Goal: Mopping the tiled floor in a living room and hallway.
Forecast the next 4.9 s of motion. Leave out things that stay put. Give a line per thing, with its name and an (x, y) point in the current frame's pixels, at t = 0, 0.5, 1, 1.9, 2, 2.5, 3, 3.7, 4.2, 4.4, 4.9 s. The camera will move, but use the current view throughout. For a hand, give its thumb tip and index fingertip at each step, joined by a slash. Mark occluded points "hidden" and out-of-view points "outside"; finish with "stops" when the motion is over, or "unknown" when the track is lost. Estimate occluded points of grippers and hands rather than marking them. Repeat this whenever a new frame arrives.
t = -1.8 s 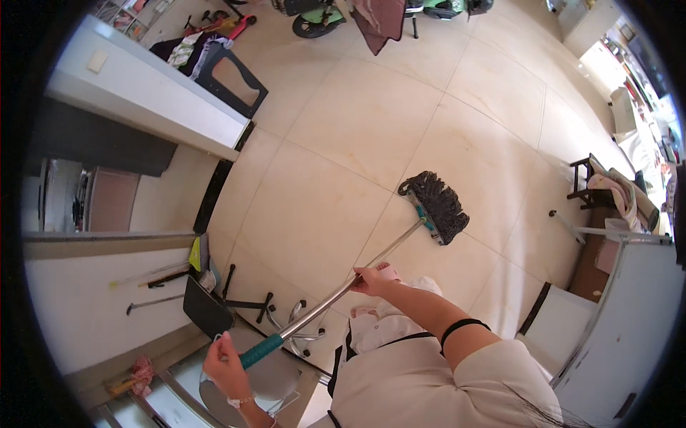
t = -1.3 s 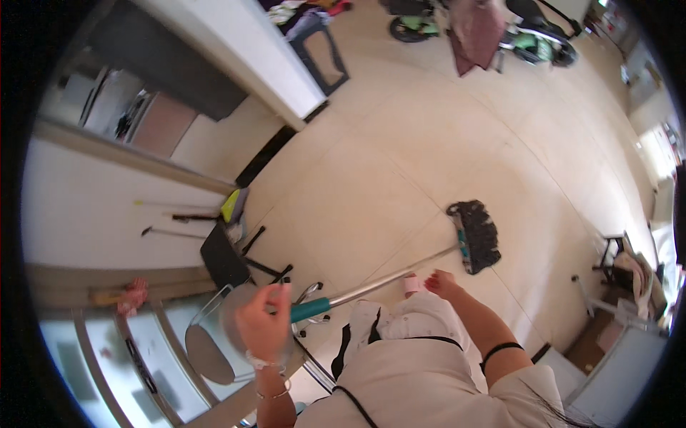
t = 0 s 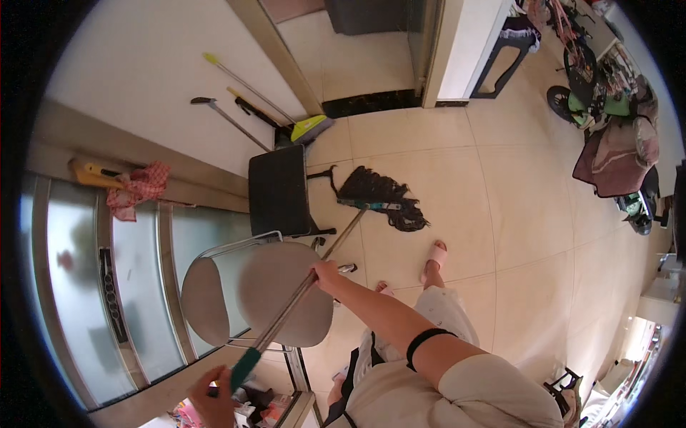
string mop with metal pole and teal grip: (332, 248) (390, 207) (515, 194) (429, 125) (397, 117) (385, 93) (492, 87) (587, 223) (533, 133) (509, 113) (544, 96)
left hand: (224, 378)/(219, 371) (215, 328)/(208, 320) (439, 101)/(434, 99) (277, 47)/(278, 54) (215, 48)/(212, 59) (244, 29)/(240, 45) outside (589, 166)/(584, 162) (477, 11)/(464, 10) (468, 13)/(456, 9) (515, 16)/(505, 13)
right hand: (308, 271)/(308, 270) (322, 247)/(327, 245) (474, 189)/(473, 189) (397, 161)/(398, 163) (350, 150)/(350, 148) (337, 115)/(339, 118) (448, 86)/(447, 88) (558, 233)/(557, 235) (486, 132)/(481, 129) (440, 109)/(437, 111) (510, 82)/(509, 83)

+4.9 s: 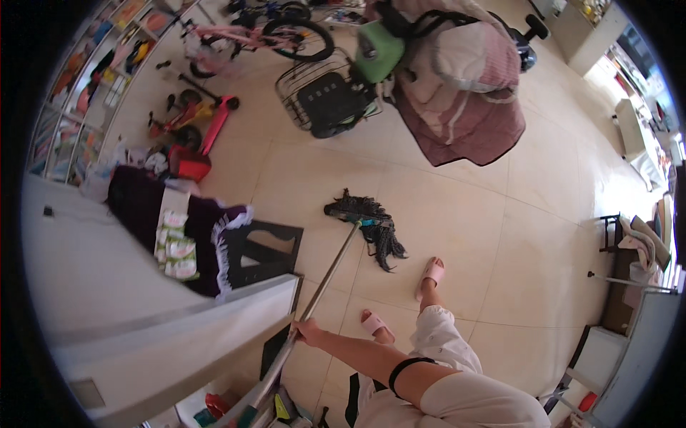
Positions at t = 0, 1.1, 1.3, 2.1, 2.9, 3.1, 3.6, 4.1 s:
string mop with metal pole and teal grip: (322, 289) (548, 274) (512, 314) (503, 328) (596, 229) (598, 234) (558, 344) (547, 360)
left hand: (232, 423)/outside (520, 299)/(507, 296) (466, 277)/(454, 274) (509, 272)/(497, 265) (569, 226)/(562, 225) (575, 228)/(566, 229) (554, 336)/(547, 333) (549, 365)/(544, 361)
right hand: (293, 323)/(295, 327) (524, 310)/(522, 316) (476, 366)/(474, 367) (456, 392)/(447, 399) (587, 233)/(587, 240) (586, 256)/(586, 260) (535, 412)/(526, 411) (492, 414)/(488, 414)

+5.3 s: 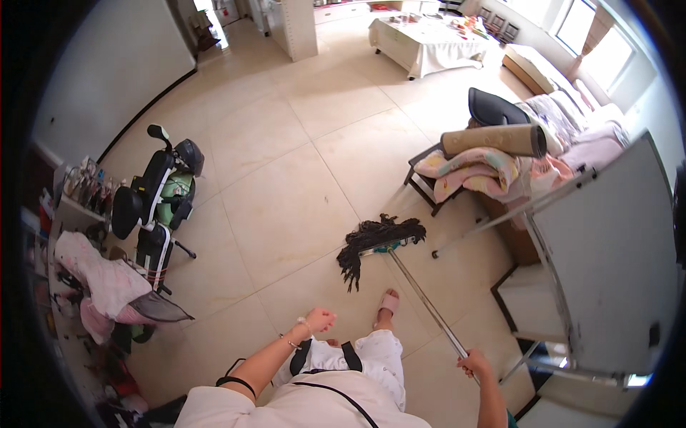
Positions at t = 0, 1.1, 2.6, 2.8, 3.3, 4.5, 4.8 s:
string mop with metal pole and teal grip: (429, 305) (304, 228) (254, 194) (255, 210) (264, 224) (270, 230) (269, 224)
left hand: (335, 317)/(335, 321) (308, 323)/(316, 330) (244, 240)/(247, 247) (245, 258)/(259, 276) (258, 268)/(270, 287) (284, 280)/(291, 295) (269, 272)/(275, 291)
right hand: (459, 365)/(462, 363) (302, 270)/(302, 273) (272, 215)/(274, 214) (282, 247)/(282, 246) (283, 247)/(287, 247) (288, 254)/(292, 255) (286, 250)/(292, 252)

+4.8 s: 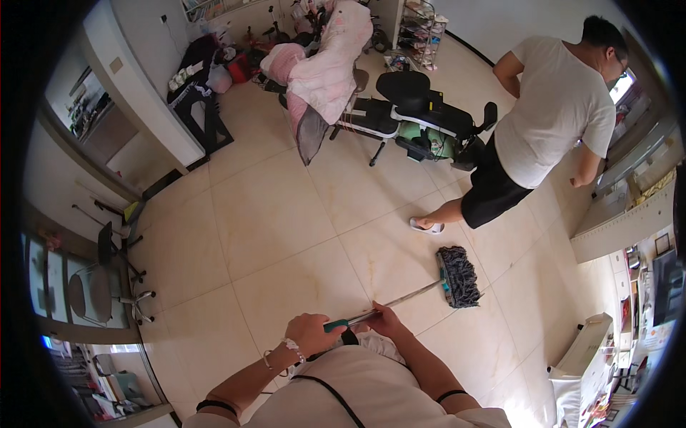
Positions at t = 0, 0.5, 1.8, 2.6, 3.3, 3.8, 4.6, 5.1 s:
string mop with metal pole and teal grip: (399, 301) (415, 289) (302, 202) (328, 195) (505, 217) (450, 275) (402, 270) (484, 250)
left hand: (344, 330)/(327, 327) (363, 310)/(341, 304) (171, 173)/(174, 170) (203, 189)/(189, 205) (480, 247)/(468, 243) (406, 222)/(395, 218) (406, 210)/(399, 209) (418, 206)/(412, 206)
right hand: (375, 302)/(373, 308) (388, 292)/(380, 300) (291, 225)/(289, 226) (277, 210)/(278, 213) (481, 233)/(485, 237) (405, 328)/(413, 328) (320, 291)/(323, 298) (454, 256)/(451, 258)

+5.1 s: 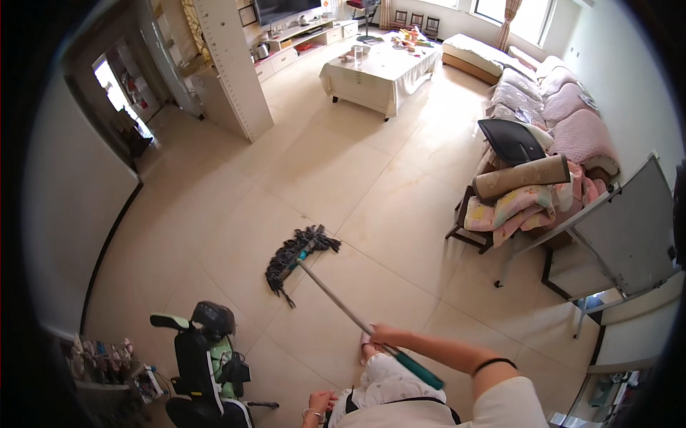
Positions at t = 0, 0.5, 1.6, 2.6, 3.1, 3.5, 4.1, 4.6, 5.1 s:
string mop with metal pole and teal grip: (343, 307) (340, 271) (412, 234) (310, 150) (350, 172) (429, 202) (416, 168) (373, 112) (375, 94)
left hand: (331, 391)/(334, 395) (316, 331)/(319, 336) (356, 248)/(355, 256) (319, 173)/(323, 182) (375, 196)/(379, 200) (457, 240)/(452, 248) (441, 194)/(441, 196) (392, 128)/(389, 131) (390, 102)/(385, 105)
right hand: (372, 342)/(375, 343) (378, 311)/(383, 311) (478, 271)/(479, 268) (318, 165)/(323, 167) (400, 185)/(404, 188) (472, 236)/(471, 241) (457, 196)/(456, 201) (391, 118)/(393, 118) (395, 95)/(398, 96)

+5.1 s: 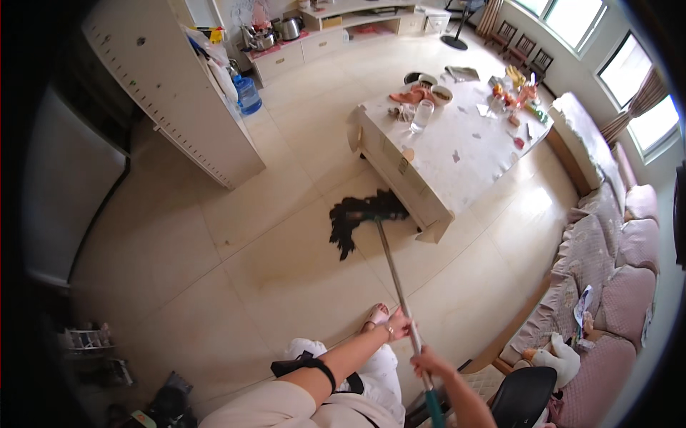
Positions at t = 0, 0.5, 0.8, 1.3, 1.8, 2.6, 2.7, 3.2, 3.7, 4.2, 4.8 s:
string mop with metal pole and teal grip: (399, 289) (404, 261) (406, 287) (399, 225) (425, 235) (323, 202) (305, 213) (336, 208) (356, 178) (328, 84) (302, 113)
left hand: (412, 321)/(407, 307) (436, 311)/(421, 305) (451, 344)/(446, 339) (431, 273)/(430, 275) (486, 268)/(487, 271) (365, 194)/(371, 200) (343, 212)/(349, 218) (375, 230)/(378, 242) (363, 201)/(363, 207) (330, 72)/(329, 74) (273, 104)/(268, 111)
right hand: (412, 360)/(417, 356) (454, 347)/(454, 344) (451, 384)/(449, 376) (444, 299)/(449, 296) (520, 270)/(521, 275) (398, 193)/(399, 194) (373, 219)/(377, 217) (411, 260)/(414, 259) (390, 236)/(394, 239) (311, 122)/(312, 123) (280, 133)/(282, 136)

